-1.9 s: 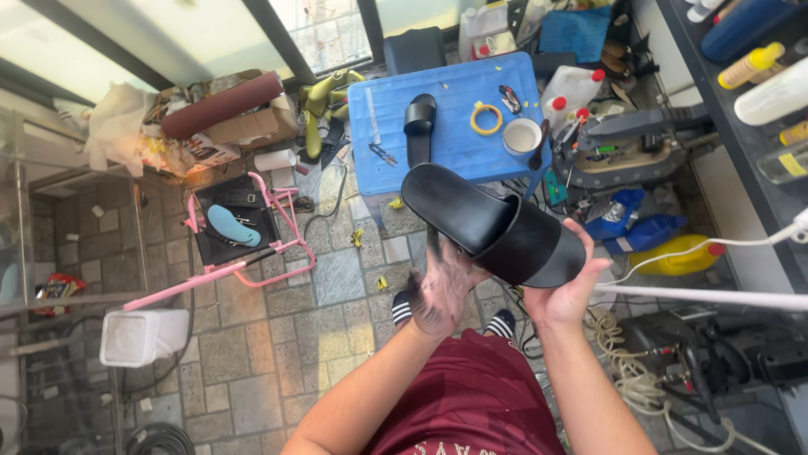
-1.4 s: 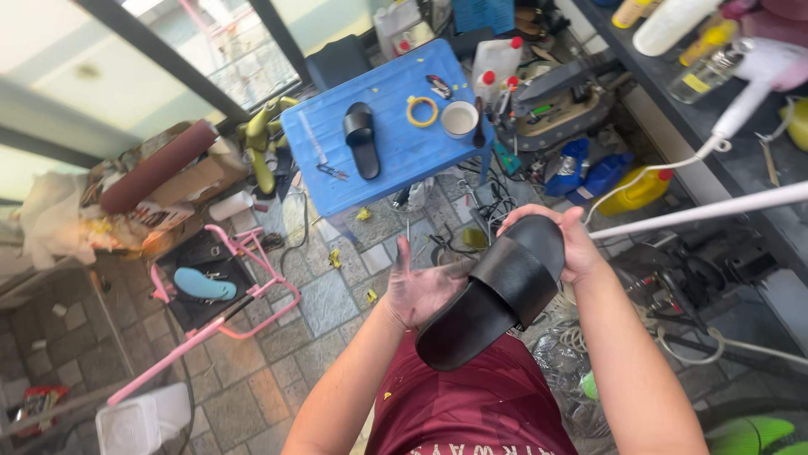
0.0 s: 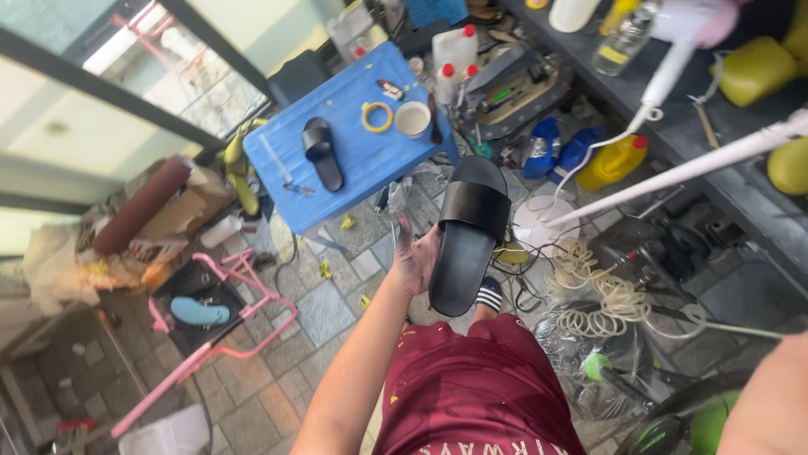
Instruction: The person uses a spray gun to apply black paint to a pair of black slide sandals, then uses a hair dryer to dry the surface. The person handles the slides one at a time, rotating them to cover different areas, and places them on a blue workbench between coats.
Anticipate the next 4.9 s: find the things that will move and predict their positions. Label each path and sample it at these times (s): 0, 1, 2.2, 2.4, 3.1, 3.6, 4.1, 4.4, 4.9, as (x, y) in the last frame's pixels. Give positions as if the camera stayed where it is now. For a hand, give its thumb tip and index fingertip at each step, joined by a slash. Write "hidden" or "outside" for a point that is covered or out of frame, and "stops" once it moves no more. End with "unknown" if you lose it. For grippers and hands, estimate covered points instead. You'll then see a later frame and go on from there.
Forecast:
black slide sandal: (470, 235) (366, 275) (351, 278) (353, 277) (364, 265) stops
metal spray gun with paint cup: hidden (693, 330) (418, 246) (420, 239) (420, 236) (418, 234) (410, 235) (413, 234) (432, 235)
left hand: (393, 217)/(461, 213) (310, 240)/(368, 254) (295, 270)/(341, 262) (298, 268)/(344, 259) (310, 273)/(354, 250) (316, 274)/(363, 246) stops
right hand: outside (610, 309)/(650, 297) (408, 267)/(428, 290) (408, 262)/(426, 282) (404, 253)/(413, 274) (400, 249)/(410, 282) (397, 245)/(405, 269) (401, 244)/(412, 268) (415, 245)/(426, 276)

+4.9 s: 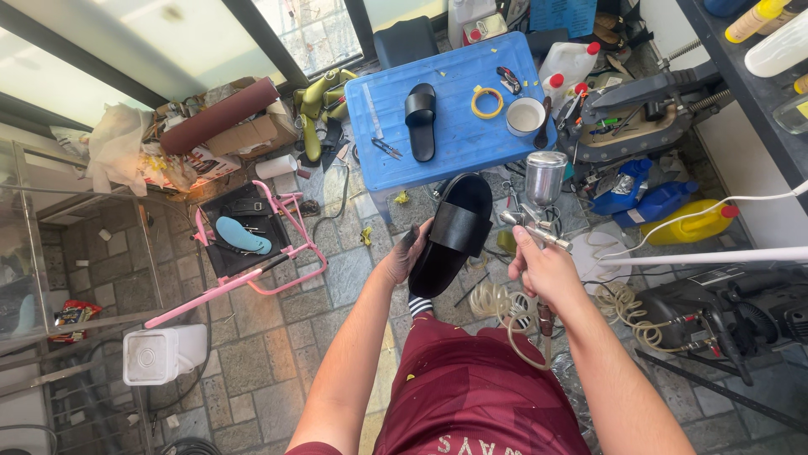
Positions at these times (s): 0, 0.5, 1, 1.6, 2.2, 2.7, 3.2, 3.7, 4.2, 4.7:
black slide sandal: (452, 235) (454, 239) (456, 239) (456, 236) (457, 240) (460, 238) (461, 240) (472, 245) (503, 254) (560, 254)
metal spray gun with paint cup: (540, 225) (524, 219) (538, 211) (548, 225) (542, 225) (545, 221) (550, 228) (581, 236) (726, 344) outside
left hand: (410, 229)/(439, 217) (414, 230)/(438, 221) (413, 230)/(440, 221) (410, 226)/(440, 218) (414, 227)/(441, 220) (419, 230)/(445, 219) (423, 231)/(445, 221) (427, 225)/(462, 224) (466, 219)/(498, 237) (525, 201)/(566, 230)
right hand: (520, 230)/(517, 263) (510, 224)/(508, 253) (518, 219)/(510, 253) (529, 232)/(532, 274) (527, 232)/(524, 260) (521, 228)/(520, 265) (526, 233)/(521, 265) (555, 250)/(548, 259) (679, 337)/(685, 337) outside

